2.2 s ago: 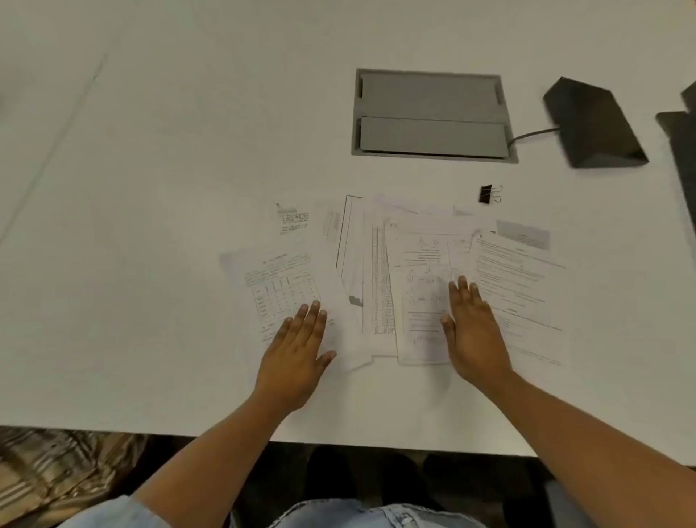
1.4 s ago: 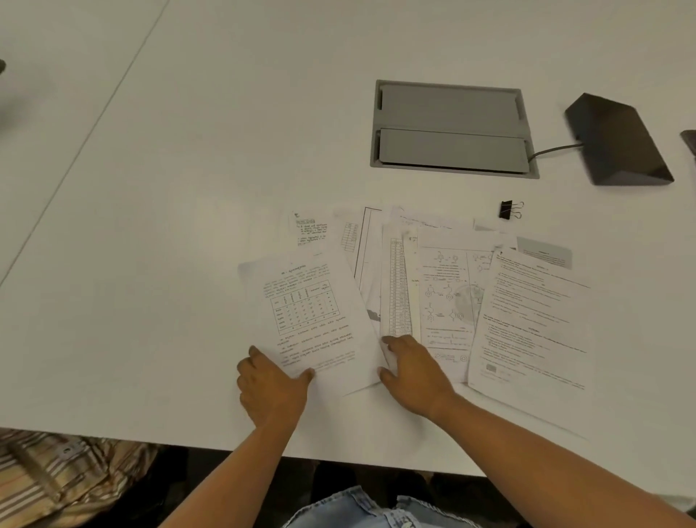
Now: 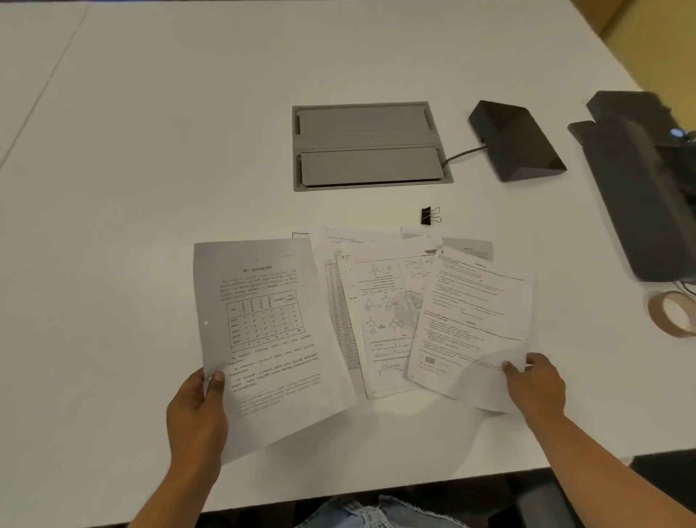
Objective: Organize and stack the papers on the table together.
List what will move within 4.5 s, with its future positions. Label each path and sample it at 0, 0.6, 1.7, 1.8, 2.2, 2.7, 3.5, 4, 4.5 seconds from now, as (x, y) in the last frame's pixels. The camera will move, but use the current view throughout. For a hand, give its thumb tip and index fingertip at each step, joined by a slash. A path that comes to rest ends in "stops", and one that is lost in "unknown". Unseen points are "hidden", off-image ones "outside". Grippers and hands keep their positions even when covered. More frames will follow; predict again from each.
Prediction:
printed sheet with small table: (269, 343) (271, 351) (274, 355) (275, 355) (275, 348) (292, 341) hidden hidden hidden
white question paper: (473, 329) (411, 316) (409, 314) (411, 316) (422, 311) (419, 316) (368, 339) (378, 326) (370, 323)
sheet with diagrams: (384, 319) hidden hidden hidden (364, 318) (334, 329) hidden hidden hidden
left hand: (218, 369)/(224, 358) (217, 381)/(226, 370) (223, 383)/(230, 373) (226, 382)/(232, 372) (224, 377)/(232, 366) (270, 359)/(280, 352) (325, 345)/(323, 325) (334, 341)/(324, 319) (293, 312)/(304, 322)
right hand: (503, 363)/(523, 360) (446, 340)/(472, 337) (434, 349)/(464, 339) (439, 348)/(462, 338) (464, 334)/(468, 328) (467, 346)/(464, 338) (411, 346)/(398, 329) (394, 352)/(403, 316) (427, 354)/(421, 345)

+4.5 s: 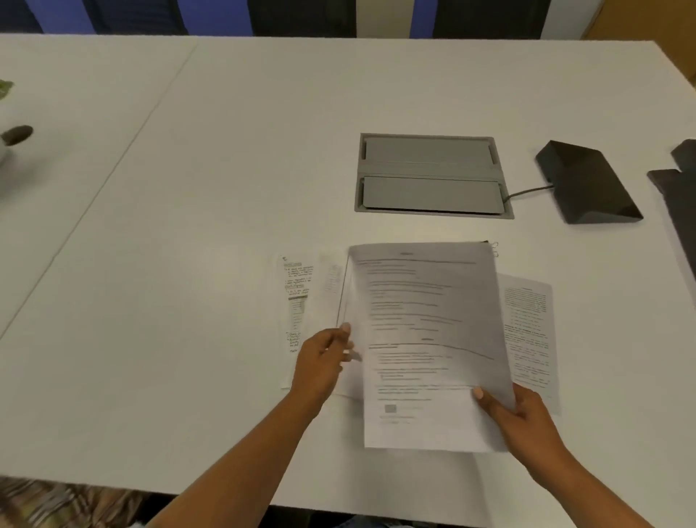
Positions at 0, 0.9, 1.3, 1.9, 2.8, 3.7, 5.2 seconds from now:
white question paper: (430, 346) (484, 345) (481, 338) (479, 337) (456, 325) hidden hidden
two-column textbook pages: hidden (329, 300) (320, 311) (311, 317) (223, 295) (406, 317) (458, 364)
left hand: (348, 325)/(355, 336) (325, 345)/(313, 345) (315, 338)/(314, 340) (305, 337)/(303, 331) (174, 328)/(182, 324) (345, 326)/(334, 306) (320, 373)/(283, 353)
right hand: (476, 388)/(471, 378) (506, 403)/(508, 398) (492, 387)/(502, 394) (499, 391)/(501, 385) (482, 373)/(480, 361) (452, 357)/(441, 350) (513, 398)/(500, 374)

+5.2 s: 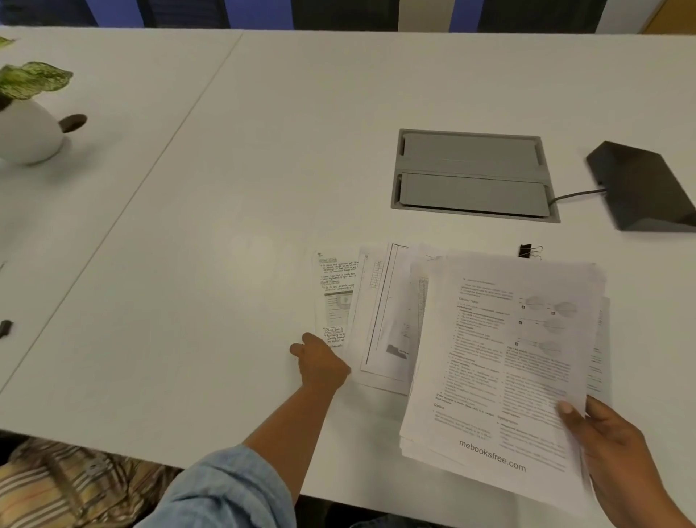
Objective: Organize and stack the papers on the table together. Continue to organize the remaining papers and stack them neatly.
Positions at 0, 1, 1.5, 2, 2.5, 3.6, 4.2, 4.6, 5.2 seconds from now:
two-column textbook pages: (502, 370) (499, 366) (491, 342) (497, 328) hidden hidden hidden hidden hidden
Banking System sheet: hidden (343, 313) (287, 291) (386, 293) (440, 323) (477, 302) (462, 301) (467, 342) (376, 336)
sheet with bold text: (335, 305) (321, 296) (224, 284) (307, 284) (372, 277) hidden hidden hidden hidden
cream question paper: (560, 320) (560, 320) (560, 320) (560, 320) (560, 320) hidden hidden hidden (494, 345)
left hand: (352, 368)/(316, 346) (321, 338)/(317, 342) (233, 324)/(248, 329) (312, 321)/(334, 316) (380, 324)/(363, 303) (436, 299)/(432, 274) (415, 315)/(412, 319) (425, 353)/(430, 343) (348, 355)/(355, 352)
right hand: (566, 411)/(548, 384) (556, 399)/(543, 379) (552, 372)/(540, 352) (512, 350)/(502, 334) (513, 348)/(495, 333) (489, 328)/(502, 298) (474, 348)/(468, 338) (512, 369)/(492, 351) (522, 372)/(557, 373)

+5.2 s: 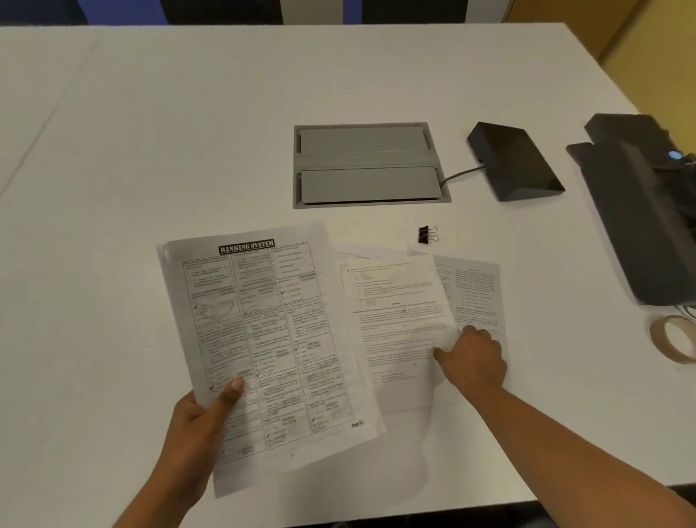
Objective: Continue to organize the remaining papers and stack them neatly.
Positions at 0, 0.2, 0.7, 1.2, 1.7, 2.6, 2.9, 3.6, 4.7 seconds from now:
cream question paper: (402, 330) (404, 331) (415, 333) (449, 327) (455, 327) (465, 310) (388, 317) (342, 306) (339, 319)
grey text sheet: (476, 302) (476, 302) (476, 302) (476, 302) (440, 310) (380, 323) (296, 336) hidden hidden
left hand: (241, 379)/(251, 372) (240, 380)/(248, 373) (244, 371)/(250, 365) (238, 366)/(245, 359) (239, 367)/(245, 361) (253, 369)/(259, 363) (273, 366)/(277, 354) (286, 354)/(289, 337) (300, 310)/(295, 296)
right hand: (429, 350)/(460, 343) (426, 355)/(461, 343) (453, 353)/(463, 356) (470, 348)/(507, 359) (484, 353)/(496, 360) (502, 354)/(495, 343) (435, 352)/(423, 343) (377, 356)/(371, 332) (366, 339)/(368, 311)

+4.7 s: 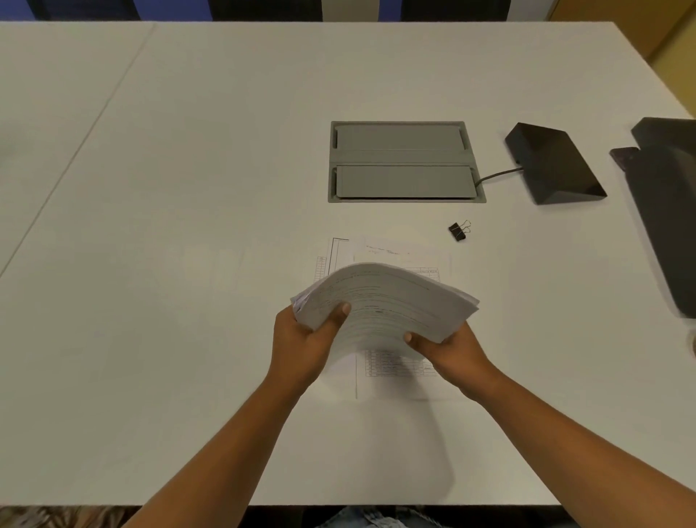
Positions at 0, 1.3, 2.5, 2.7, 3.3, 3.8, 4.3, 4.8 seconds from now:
cream question paper: (381, 308) (343, 347) (273, 358) (265, 362) (248, 351) (266, 331) (276, 274) hidden
sheet with long list table: (397, 367) (397, 367) (412, 312) (406, 307) (415, 308) (434, 301) (385, 285) (416, 279)
left hand: (346, 297)/(342, 283) (310, 355)/(312, 352) (241, 378)/(248, 371) (233, 382)/(238, 376) (215, 368)/(222, 362) (234, 342)/(240, 334) (310, 311)/(319, 297) (359, 303)/(357, 292)
right hand: (404, 330)/(408, 303) (412, 351)/(400, 344) (429, 351)/(462, 351) (412, 350)/(454, 342) (438, 340)/(448, 334) (472, 359)/(471, 334) (434, 331)/(443, 303) (452, 310)/(444, 290)

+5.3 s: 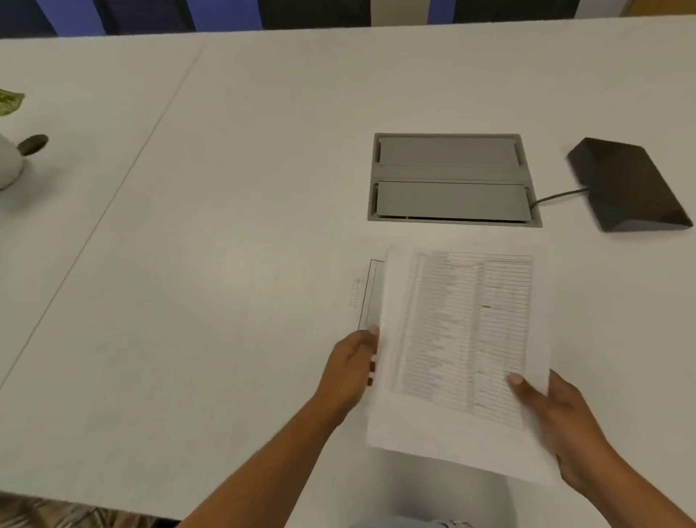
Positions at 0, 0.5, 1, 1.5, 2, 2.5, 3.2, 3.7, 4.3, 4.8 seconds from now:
sheet with long list table: (464, 354) (502, 336) (508, 348) (499, 342) (501, 343) (513, 343) (508, 343) (502, 346) (477, 360) (475, 354)
sheet with black-bordered table: (371, 294) (371, 294) (369, 308) (381, 303) (363, 308) (370, 305) (360, 316) (363, 323) (297, 339) (309, 298)
left hand: (376, 326)/(389, 339) (392, 354)/(348, 346) (375, 349)/(355, 347) (372, 360)/(359, 361) (353, 336)/(351, 367) (372, 346)/(355, 337) (359, 361)/(328, 343) (333, 337)/(328, 333) (254, 352)/(249, 358) (257, 328)/(259, 323)
right hand: (511, 372)/(501, 354) (547, 370)/(539, 354) (554, 382)/(546, 366) (548, 375)/(541, 360) (550, 377)/(541, 360) (562, 381)/(550, 360) (558, 383)/(544, 363) (550, 383)/(539, 368) (526, 390)/(517, 372) (507, 379)/(501, 360)

